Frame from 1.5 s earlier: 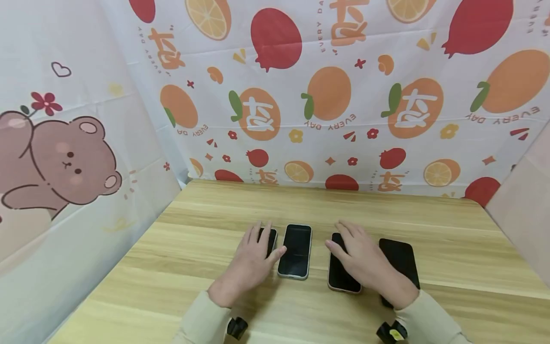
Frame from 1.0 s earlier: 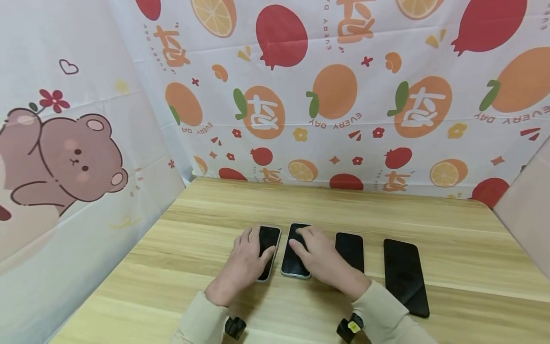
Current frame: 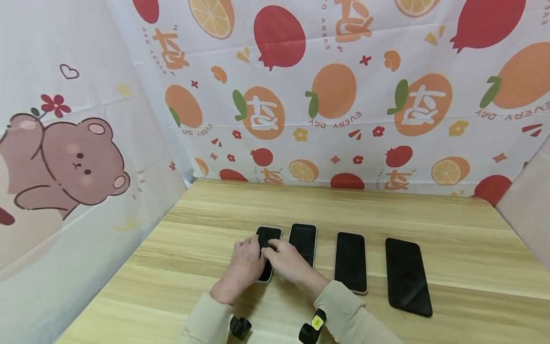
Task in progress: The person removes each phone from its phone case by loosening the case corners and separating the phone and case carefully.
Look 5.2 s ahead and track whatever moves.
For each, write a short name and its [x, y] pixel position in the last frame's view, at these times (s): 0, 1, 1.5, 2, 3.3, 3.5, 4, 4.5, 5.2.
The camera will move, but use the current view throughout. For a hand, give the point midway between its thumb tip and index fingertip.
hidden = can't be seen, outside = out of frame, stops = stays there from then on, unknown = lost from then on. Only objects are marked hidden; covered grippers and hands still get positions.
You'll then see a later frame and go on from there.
black-screen smartphone: [267, 252] [263, 251] [285, 243] [305, 239] [316, 251] [318, 249] [306, 233] [303, 222] [303, 221]
light blue phone case: [267, 254] [263, 253] [285, 245] [305, 241] [316, 253] [318, 251] [306, 235] [303, 224] [303, 223]
left hand: [247, 245] [243, 236] [264, 231] [287, 229] [299, 240] [300, 238] [289, 221] [281, 214] [279, 216]
right hand: [251, 244] [257, 234] [285, 223] [311, 213] [329, 226] [329, 223] [307, 231] [301, 233] [303, 238]

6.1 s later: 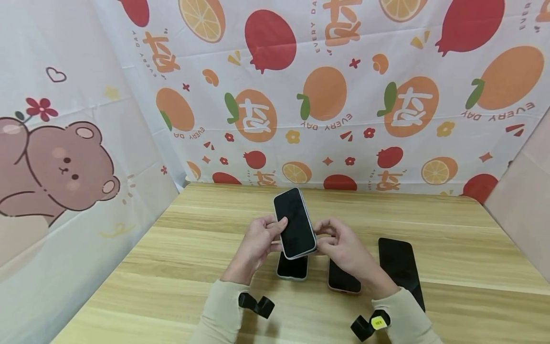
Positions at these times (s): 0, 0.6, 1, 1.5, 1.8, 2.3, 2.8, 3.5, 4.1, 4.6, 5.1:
black-screen smartphone: [295, 223] [293, 231] [292, 231] [304, 216] [311, 208] [313, 208] stops
light blue phone case: [295, 225] [294, 233] [289, 233] [276, 233] [266, 235] [253, 244] stops
black-screen smartphone: [292, 267] [292, 267] [292, 267] [292, 267] [292, 267] [292, 267] [292, 267] [292, 267] [292, 267] [299, 252] [302, 251]
light blue phone case: [292, 271] [292, 271] [292, 271] [292, 271] [292, 271] [292, 271] [292, 271] [292, 271] [292, 271] [300, 254] [302, 253]
left hand: [274, 221] [276, 226] [270, 228] [252, 228] [240, 229] [229, 236] [224, 245] [246, 232] [269, 242] [271, 238] [281, 238]
right hand: [301, 235] [297, 237] [292, 238] [302, 225] [308, 215] [309, 212] [310, 211] [304, 217] [296, 240] stops

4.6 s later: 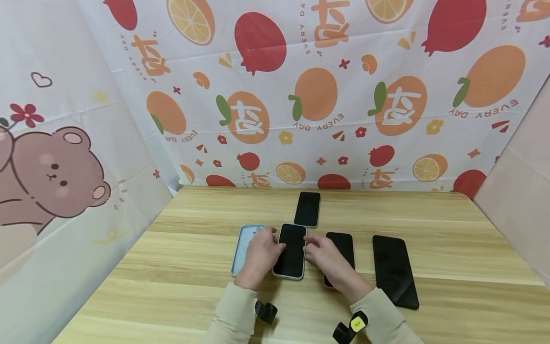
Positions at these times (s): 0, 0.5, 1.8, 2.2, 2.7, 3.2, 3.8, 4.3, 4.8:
black-screen smartphone: [290, 250] [293, 249] [313, 261] [319, 256] [311, 253] [296, 238] [297, 239] [297, 236] [300, 235]
light blue phone case: [290, 252] [293, 251] [313, 262] [318, 258] [313, 254] [299, 240] [301, 240] stops
left hand: [266, 239] [276, 239] [296, 242] [299, 239] [297, 236] [287, 231] stops
right hand: [290, 244] [292, 242] [313, 225] [322, 222] [318, 219] [303, 243] [303, 254] stops

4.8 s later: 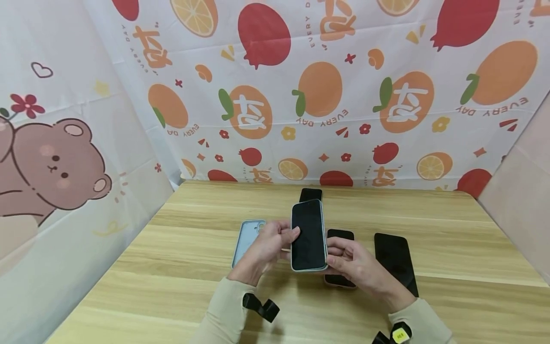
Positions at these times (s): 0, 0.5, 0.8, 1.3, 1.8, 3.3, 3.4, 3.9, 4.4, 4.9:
black-screen smartphone: [308, 235] [309, 238] [306, 236] [310, 239] [317, 237] [341, 208] [340, 209] [339, 210] [344, 208] [344, 208]
light blue phone case: [309, 237] [311, 239] [309, 237] [307, 241] [310, 239] [295, 252] stops
left hand: [288, 229] [290, 231] [288, 230] [289, 234] [290, 232] [271, 244] [270, 244] [270, 246] [280, 238] [311, 236]
right hand: [307, 253] [308, 248] [311, 243] [309, 245] [312, 244] [334, 214] [334, 214] [339, 212] [339, 218] [337, 238]

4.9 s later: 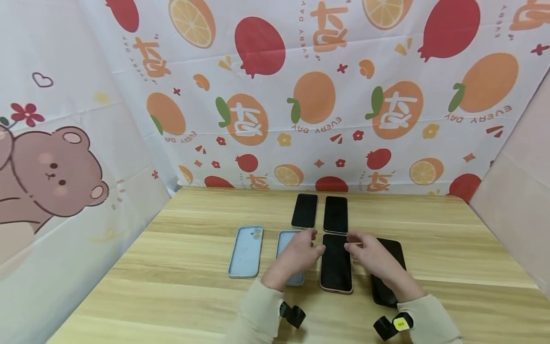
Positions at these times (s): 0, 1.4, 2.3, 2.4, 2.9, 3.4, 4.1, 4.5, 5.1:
dark blue smartphone: [336, 262] [339, 255] [340, 258] [340, 258] [340, 256] [338, 252] [324, 232] stops
pink phone case: [336, 264] [339, 257] [340, 260] [340, 260] [340, 258] [338, 254] [324, 234] stops
left hand: [307, 240] [318, 238] [325, 243] [325, 244] [325, 241] [321, 237] [303, 222] [304, 221] [306, 227]
right hand: [332, 241] [337, 239] [343, 230] [342, 230] [349, 225] [342, 221] [320, 248] [322, 249] [325, 251]

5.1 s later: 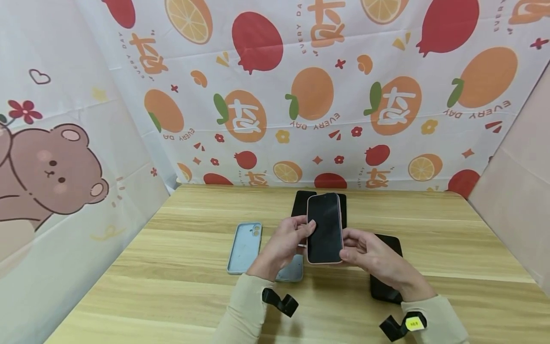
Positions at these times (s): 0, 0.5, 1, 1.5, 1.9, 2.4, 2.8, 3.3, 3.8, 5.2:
dark blue smartphone: [324, 227] [320, 228] [321, 227] [319, 227] [323, 233] [322, 233] [330, 234] [338, 235] [349, 223] [364, 211]
pink phone case: [325, 229] [322, 230] [323, 229] [319, 229] [323, 236] [318, 235] [325, 236] [321, 237] [327, 247] [330, 259]
left hand: [305, 224] [302, 224] [302, 225] [299, 224] [303, 231] [299, 228] [303, 231] [303, 232] [304, 236] [307, 251]
right hand: [323, 247] [319, 249] [320, 240] [319, 241] [319, 242] [313, 245] [321, 244] [332, 241] [346, 229] [358, 213]

